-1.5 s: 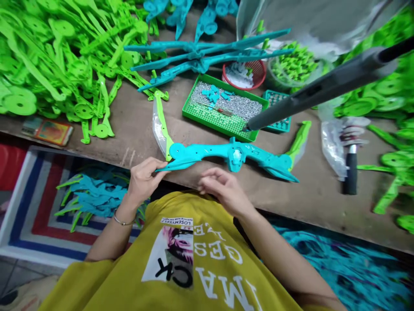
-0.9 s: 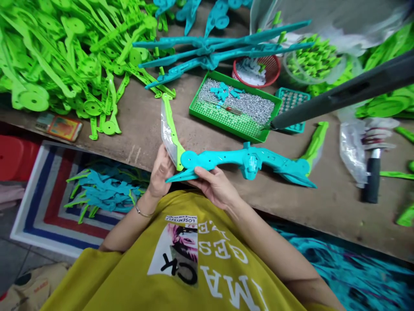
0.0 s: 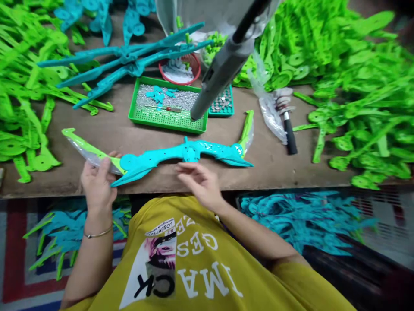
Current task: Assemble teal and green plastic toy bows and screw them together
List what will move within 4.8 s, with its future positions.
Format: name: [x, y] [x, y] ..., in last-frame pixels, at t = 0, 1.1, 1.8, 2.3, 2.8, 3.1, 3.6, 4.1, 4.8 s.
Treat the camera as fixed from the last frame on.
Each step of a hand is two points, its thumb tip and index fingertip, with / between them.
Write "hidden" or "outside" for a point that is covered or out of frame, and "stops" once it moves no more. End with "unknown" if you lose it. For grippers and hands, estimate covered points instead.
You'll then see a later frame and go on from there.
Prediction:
teal toy bow with green limbs: [189, 152] [161, 165] [172, 159] [172, 157] [169, 159] [171, 159] [156, 156] [150, 156] [160, 151]
left hand: [109, 156]/[104, 154] [220, 177]/[214, 177] [216, 191]/[214, 185] [146, 161]/[150, 148] [174, 169]/[166, 148] [187, 162]/[180, 156] [188, 156]/[187, 152] [216, 156]/[214, 151] [209, 162]/[218, 148]
right hand: [182, 174]/[181, 166] [252, 131]/[245, 137] [249, 145]/[255, 145] [193, 161]/[192, 145] [187, 161]/[185, 156] [194, 162]/[193, 155] [199, 160]/[194, 151] [228, 156]/[223, 154] [231, 154]/[229, 150]

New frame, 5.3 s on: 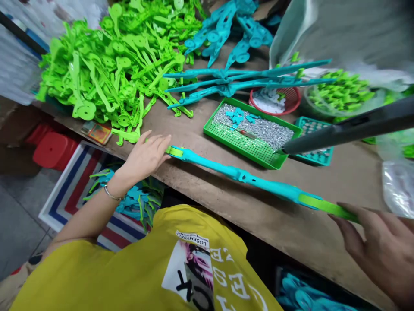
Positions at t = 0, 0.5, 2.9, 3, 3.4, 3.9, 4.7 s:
teal toy bow with green limbs: [245, 177] [256, 174] [225, 162] [222, 160] [226, 156] [226, 158] [230, 165]
left hand: [168, 154]/[173, 137] [172, 152]/[170, 151] unknown

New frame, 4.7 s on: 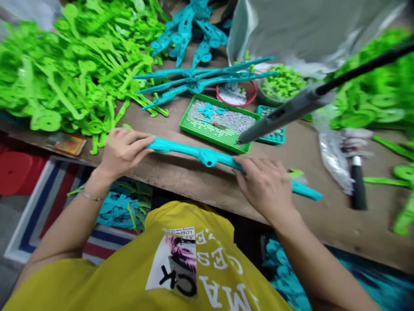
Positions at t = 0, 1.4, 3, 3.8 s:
teal toy bow with green limbs: [207, 156] [204, 165] stops
left hand: [152, 150]/[156, 141] [175, 168]/[175, 158] [177, 171]/[177, 159] [212, 181]/[208, 156]
right hand: [239, 168]/[236, 162] [240, 102]/[235, 101] unknown

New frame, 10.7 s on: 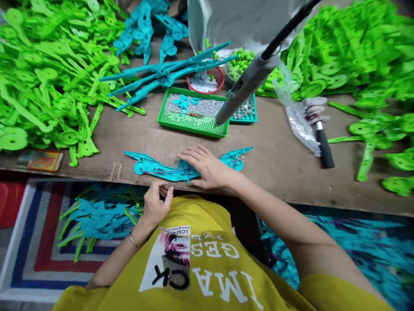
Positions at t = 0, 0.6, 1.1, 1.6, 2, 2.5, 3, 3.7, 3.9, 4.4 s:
teal bow half-shell with wires: [186, 169] [129, 154] [187, 156] [183, 156] [188, 155] [188, 157] [186, 159] [190, 159] [188, 161] [185, 160]
left hand: [169, 187]/[166, 185] [132, 166]/[134, 155] [193, 144]/[198, 144] [201, 159]/[200, 154] [204, 159]/[204, 160] [205, 173]/[206, 176] [200, 162]/[202, 145] [205, 159]/[209, 146] [207, 160]/[212, 149] [206, 157]/[212, 147]
right hand: [192, 182]/[180, 157] [155, 179]/[142, 146] [213, 202]/[206, 196] [269, 126]/[259, 122] [258, 113]/[251, 110] [232, 148]/[229, 149] [218, 157]/[215, 157] [240, 120]/[238, 119] [240, 119]/[239, 118] [240, 113]/[239, 114]

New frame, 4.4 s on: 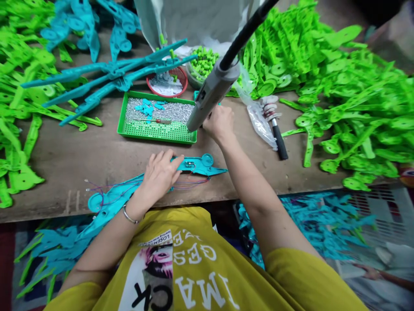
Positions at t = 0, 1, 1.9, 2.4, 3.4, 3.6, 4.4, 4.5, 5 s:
teal bow half-shell with wires: [155, 176] [149, 184] [148, 184] [150, 184] [153, 177] stops
right hand: [205, 118]/[205, 119] [194, 165]/[192, 165] [206, 132]/[203, 131] [189, 165]/[187, 164] [187, 169]/[180, 166] [186, 169]/[181, 168] [209, 166]/[202, 156] [214, 169]/[207, 160] [204, 185]/[207, 182]

